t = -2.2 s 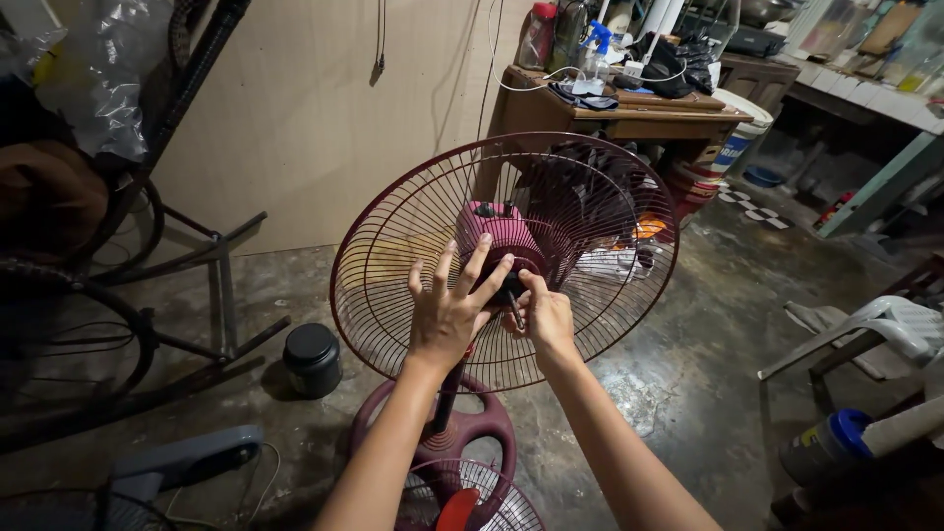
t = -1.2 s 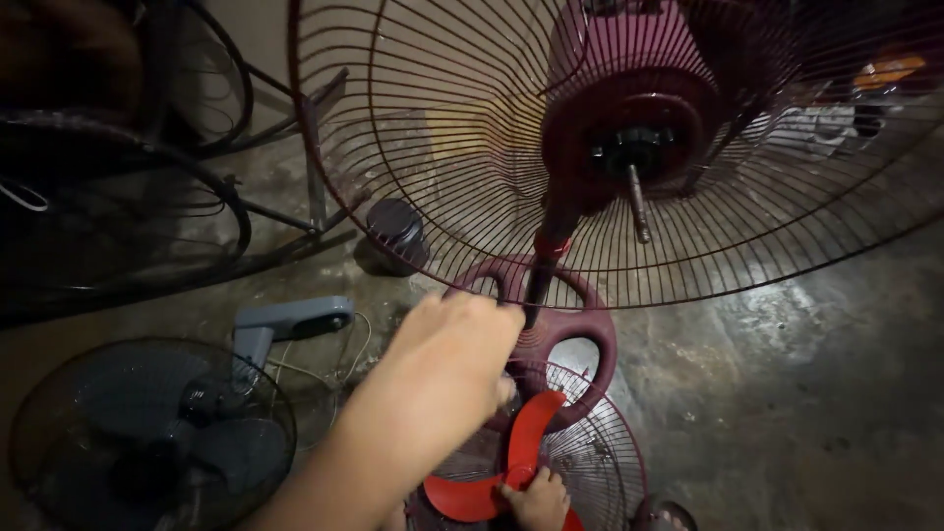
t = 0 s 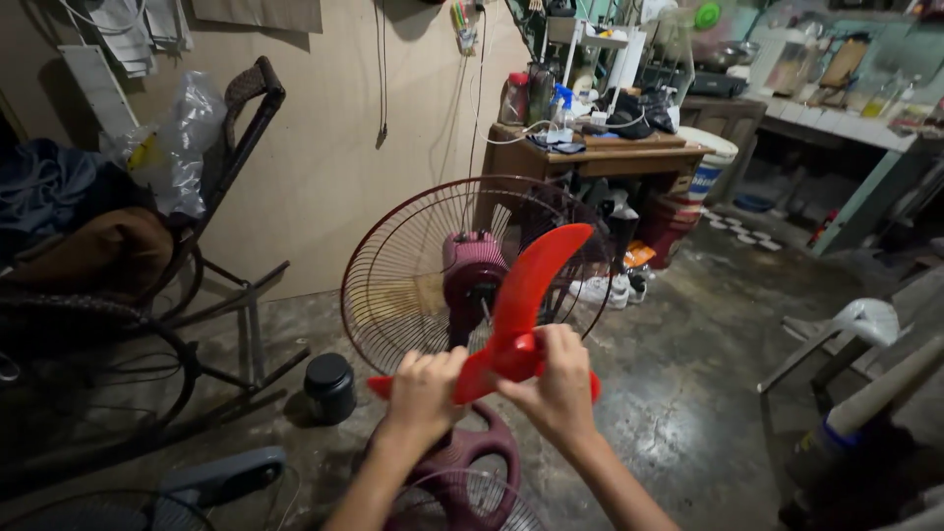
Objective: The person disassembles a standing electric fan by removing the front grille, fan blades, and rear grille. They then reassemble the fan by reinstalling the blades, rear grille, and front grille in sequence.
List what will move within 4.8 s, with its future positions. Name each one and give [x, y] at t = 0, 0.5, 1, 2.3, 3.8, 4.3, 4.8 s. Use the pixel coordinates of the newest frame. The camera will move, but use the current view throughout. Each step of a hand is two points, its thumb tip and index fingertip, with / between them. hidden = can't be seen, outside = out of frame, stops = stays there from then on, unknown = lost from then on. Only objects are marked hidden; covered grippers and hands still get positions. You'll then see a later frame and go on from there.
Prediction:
red three-blade fan propeller: [512, 355] [520, 309] [541, 311] [513, 332] [487, 326] [450, 325] [429, 342]
left hand: [469, 393]/[462, 354] [462, 388]/[455, 361] [488, 386]/[478, 323] [503, 369]/[445, 313] [492, 382]/[520, 400] [465, 365]/[460, 365] [468, 330]/[475, 334]
right hand: [495, 379]/[529, 338] [509, 373]/[535, 317] [530, 356]/[567, 336] [587, 351]/[551, 363] [519, 368]/[562, 328] [512, 374]/[546, 349] [483, 408]/[520, 379]

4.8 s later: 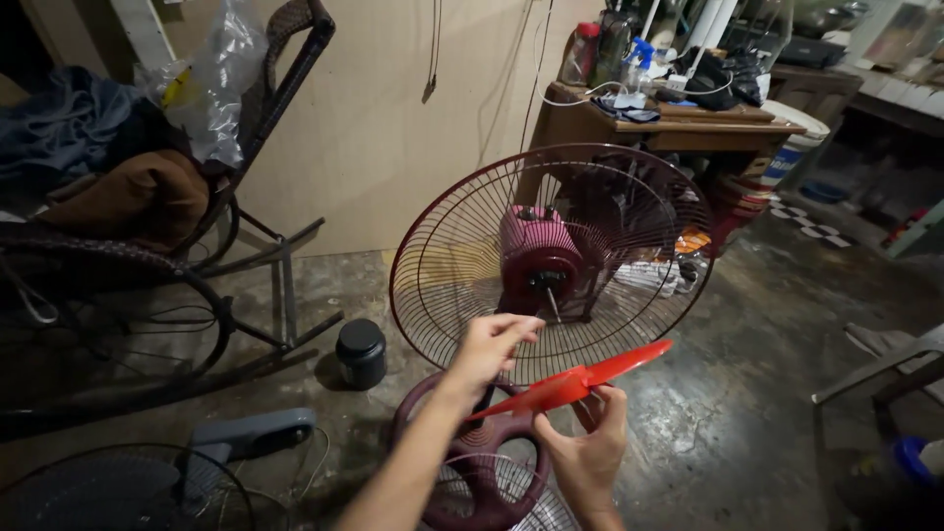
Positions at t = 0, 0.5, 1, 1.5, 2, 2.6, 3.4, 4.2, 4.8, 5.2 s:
red three-blade fan propeller: [572, 388] [593, 393] [594, 406] [594, 404] [582, 363] [565, 337] [565, 328] [560, 316] stops
left hand: [529, 321]/[534, 325] [548, 325]/[559, 330] [551, 323]/[555, 330] [547, 323]/[557, 327] [506, 319]/[498, 322] [428, 313]/[403, 288] [419, 312]/[426, 301] [426, 315]/[430, 295] [488, 352]/[467, 315] [508, 415]/[496, 338]
right hand: [540, 413]/[587, 386] [569, 429]/[614, 388] [569, 440]/[609, 394] [573, 435]/[615, 395] [564, 386]/[606, 358] [543, 355]/[588, 333] [544, 347]/[586, 325] [540, 332]/[583, 306] [574, 387]/[578, 393] outside

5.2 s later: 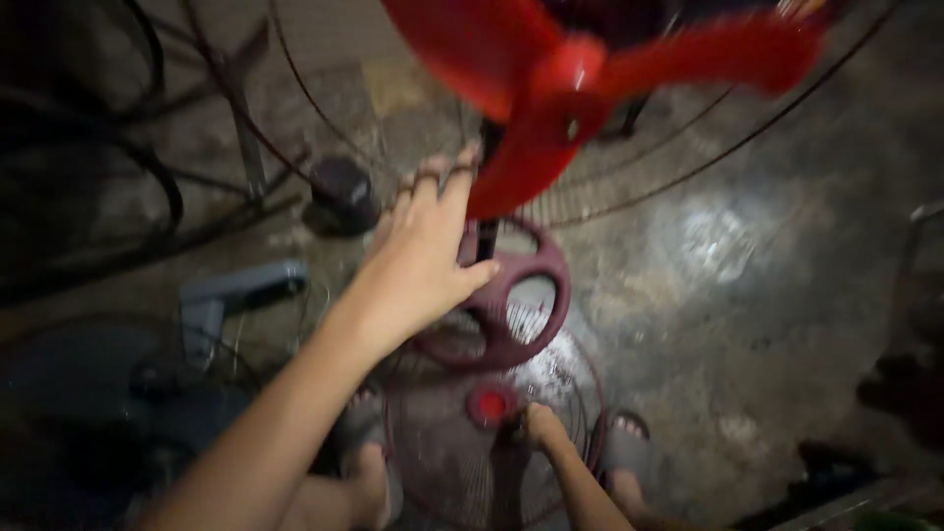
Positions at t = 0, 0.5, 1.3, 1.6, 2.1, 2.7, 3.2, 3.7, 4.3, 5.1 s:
black blade cap nut: [521, 429] [514, 424] [546, 397] [592, 328] hidden hidden [735, 186] [619, 122] [600, 100] [597, 101]
left hand: [490, 272]/[463, 153] [485, 269]/[463, 176] [467, 287]/[449, 193] [503, 286]/[510, 201] [625, 294]/[579, 182] [651, 329]/[636, 203] [533, 250]/[467, 138] [505, 215]/[455, 139] [520, 203]/[525, 121] [519, 193]/[522, 143]
right hand: [515, 431]/[514, 415] [508, 443]/[514, 416] [550, 308]/[521, 288] [606, 220]/[545, 212] [654, 228]/[567, 194] [670, 229]/[592, 201] [678, 189]/[670, 154] [563, 166]/[609, 123] [548, 179]/[583, 116] [549, 175]/[592, 109]

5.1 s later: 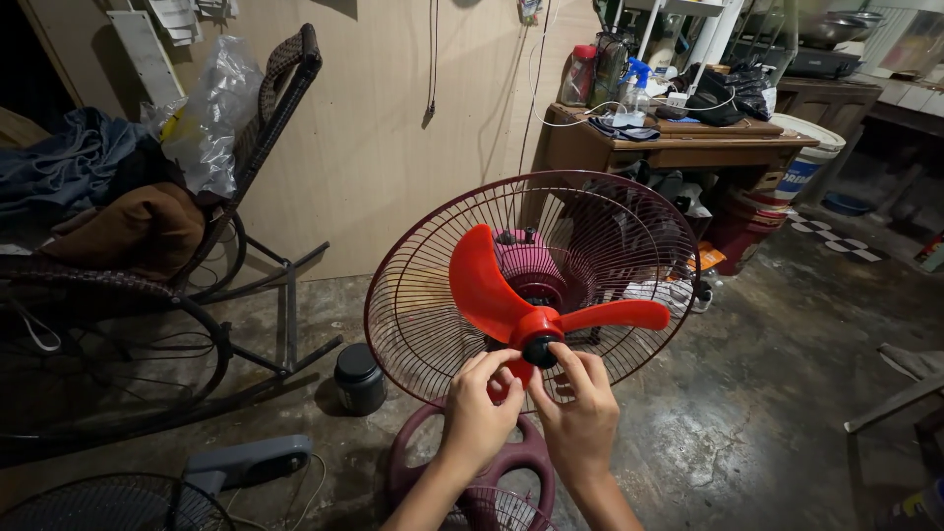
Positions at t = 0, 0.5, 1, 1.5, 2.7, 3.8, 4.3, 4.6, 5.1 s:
left hand: [518, 381]/[519, 356] [520, 384]/[521, 358] [527, 389]/[530, 363] [529, 389]/[533, 365] [519, 355]/[523, 373] [517, 401]/[504, 366] stops
right hand: [533, 372]/[552, 343] [528, 380]/[533, 349] [537, 362]/[558, 348] [532, 364]/[557, 357] [536, 370]/[553, 340] [552, 346]/[564, 381] [536, 360]/[559, 361] [552, 352]/[567, 372] [547, 354]/[570, 378]

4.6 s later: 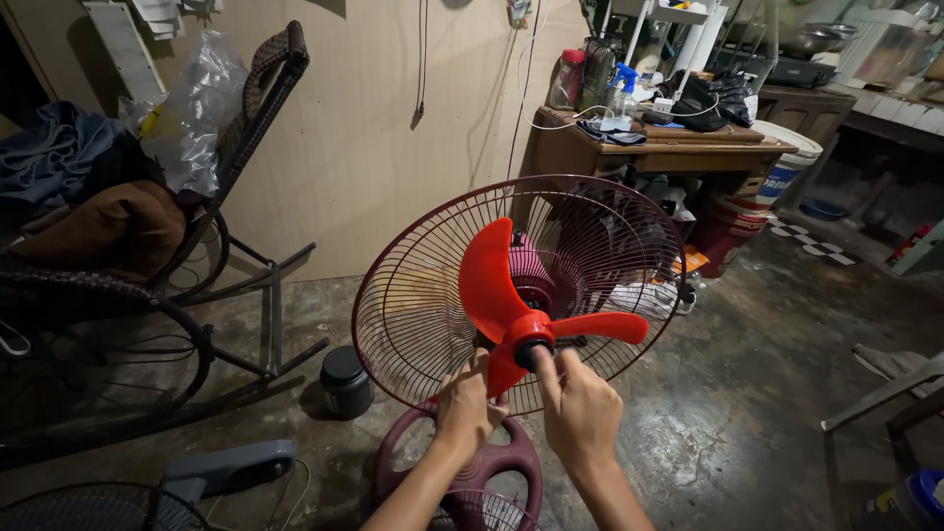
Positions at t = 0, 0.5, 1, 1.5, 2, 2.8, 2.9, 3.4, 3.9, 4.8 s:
right hand: [539, 355]/[553, 374] [533, 357]/[557, 381] [524, 363]/[546, 347] [529, 354]/[550, 367] [530, 372]/[529, 350] [533, 374]/[535, 344] [530, 376]/[528, 348] [533, 379]/[527, 347] [536, 356]/[553, 378] [527, 379]/[551, 352]

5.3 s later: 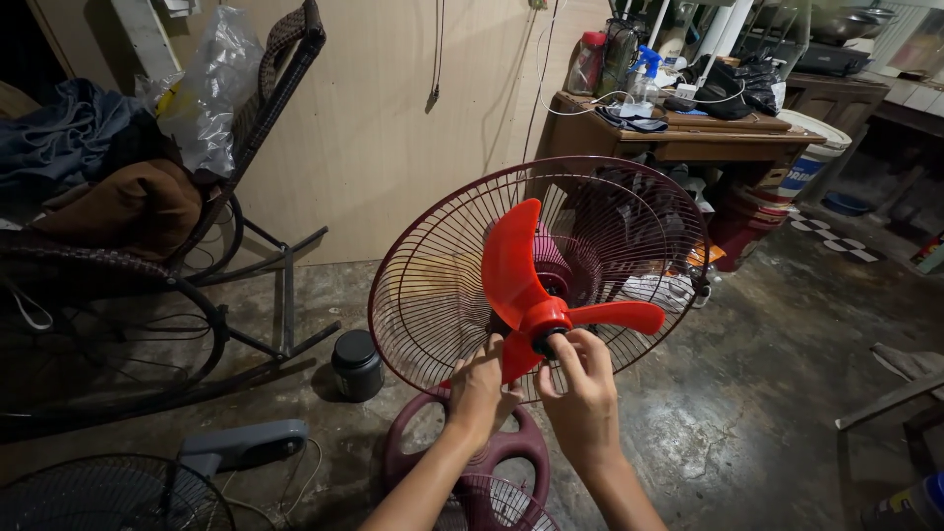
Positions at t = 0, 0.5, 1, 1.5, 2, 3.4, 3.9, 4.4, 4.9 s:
black blade cap nut: [550, 342] [551, 343] [550, 343] [551, 339] [551, 344] [554, 350] [571, 382] [568, 411] [562, 415]
left hand: [516, 385]/[502, 350] [513, 384]/[501, 349] [513, 386]/[500, 351] [517, 383]/[501, 356] [510, 388]/[501, 354] [533, 364]/[539, 324] [567, 412]/[565, 339] [568, 447]/[591, 374] [565, 448]/[592, 365]
right hand: [549, 365]/[554, 334] [544, 353]/[565, 346] [535, 352]/[565, 351] [543, 343]/[562, 348] [539, 349]/[552, 369] [541, 362]/[568, 361] [577, 405]/[574, 375] [580, 460]/[598, 393] [587, 448]/[580, 428]

